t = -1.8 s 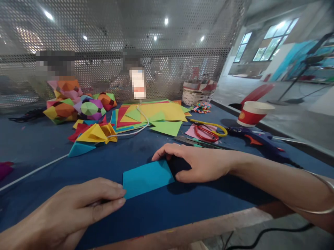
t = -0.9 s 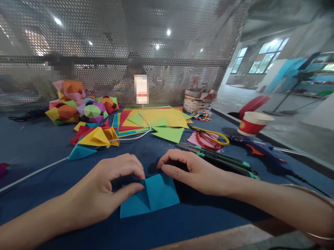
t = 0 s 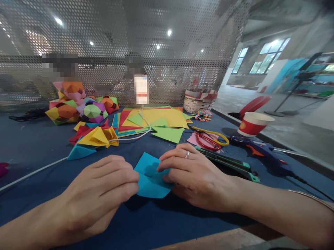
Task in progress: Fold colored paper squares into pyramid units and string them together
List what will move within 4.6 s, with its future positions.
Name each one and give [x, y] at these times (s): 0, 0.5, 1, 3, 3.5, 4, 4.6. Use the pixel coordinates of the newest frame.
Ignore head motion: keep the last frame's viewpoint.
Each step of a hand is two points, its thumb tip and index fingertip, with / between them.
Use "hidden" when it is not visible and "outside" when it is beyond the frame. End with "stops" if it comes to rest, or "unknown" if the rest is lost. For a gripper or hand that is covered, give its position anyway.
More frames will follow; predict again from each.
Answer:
blue origami paper square: [151, 178] [151, 174] [153, 182] [154, 184] [154, 184] [154, 187] [154, 193]
left hand: [121, 183]/[141, 194] [136, 184]/[143, 196] [139, 175]/[128, 190] [114, 202]/[143, 201] unknown
right hand: [168, 178]/[165, 186] [160, 192]/[165, 194] [160, 177]/[164, 176] [169, 202]/[155, 165] [185, 200]/[155, 163] [189, 202]/[158, 170] [183, 206]/[160, 172]

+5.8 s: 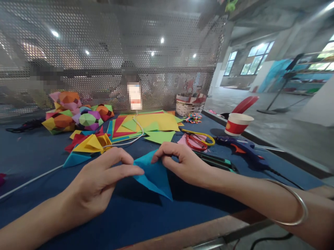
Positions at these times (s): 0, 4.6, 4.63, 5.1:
blue origami paper square: [153, 174] [138, 187] [138, 187] [133, 185]
right hand: [162, 160]/[152, 164] [164, 186]/[150, 169] [164, 186]/[150, 169] [141, 181]/[149, 174]

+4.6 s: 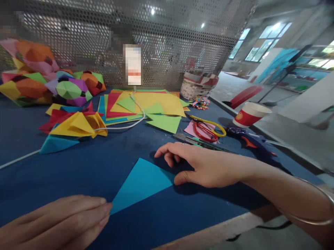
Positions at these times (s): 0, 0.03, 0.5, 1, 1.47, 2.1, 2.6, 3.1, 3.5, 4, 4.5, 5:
blue origami paper square: [142, 182] [142, 182] [140, 187] [146, 173] [140, 177] [141, 179] [143, 183] [144, 173] [141, 171] [141, 170] stops
right hand: [173, 182]/[155, 161] [174, 182]/[156, 161] [150, 182]/[156, 168] [160, 171]/[167, 177] [161, 177]/[155, 180] [166, 163]/[159, 173] [163, 180]/[161, 190] [164, 184]/[163, 192] [153, 188]/[163, 186] [151, 181]/[164, 179] [152, 177]/[164, 178] [151, 178]/[164, 178]

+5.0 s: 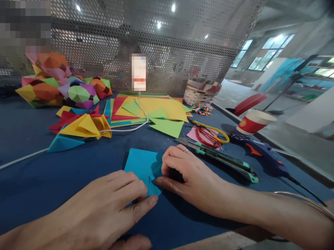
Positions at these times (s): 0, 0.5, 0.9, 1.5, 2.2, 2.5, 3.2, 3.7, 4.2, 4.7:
blue origami paper square: [144, 170] [145, 171] [146, 175] [147, 172] [146, 177] [145, 179] [147, 177] [150, 176] stops
left hand: [146, 223]/[162, 202] [147, 222]/[163, 203] [140, 208]/[156, 209] [146, 217]/[162, 204] [138, 217]/[153, 212] [106, 198]/[144, 186] [137, 181]/[139, 191] [144, 177]/[142, 187] [142, 176]/[140, 188] [145, 179]/[141, 187]
right hand: [152, 181]/[166, 182] [153, 180]/[166, 181] [154, 178]/[167, 180] [152, 184]/[166, 180] [164, 174]/[169, 170] [169, 171]/[157, 185] [172, 191]/[150, 213] [170, 194]/[151, 215] [170, 194]/[144, 207] [166, 201]/[141, 210]

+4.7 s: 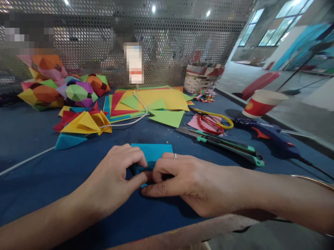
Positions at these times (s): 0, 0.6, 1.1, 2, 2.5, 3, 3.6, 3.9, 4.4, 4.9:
left hand: [145, 169]/[142, 177] [144, 167]/[141, 177] [144, 169]/[140, 178] [136, 158]/[123, 155] [128, 156]/[127, 156] [127, 209]/[155, 188] [124, 187]/[134, 161] [127, 193]/[148, 171] [145, 208]/[158, 195] [144, 202]/[156, 192]
right hand: [166, 188]/[143, 197] [166, 187]/[139, 193] [164, 194]/[144, 201] [168, 191]/[143, 200] [166, 192]/[142, 200] [169, 192]/[147, 201] [164, 195]/[142, 200] [174, 157]/[149, 159] [163, 150]/[155, 145] [167, 146]/[151, 136]

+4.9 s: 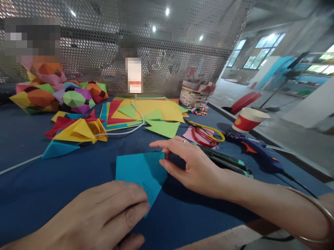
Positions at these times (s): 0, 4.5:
blue origami paper square: [140, 178] [148, 185]
right hand: [163, 158]/[148, 147] [161, 177]/[154, 183]

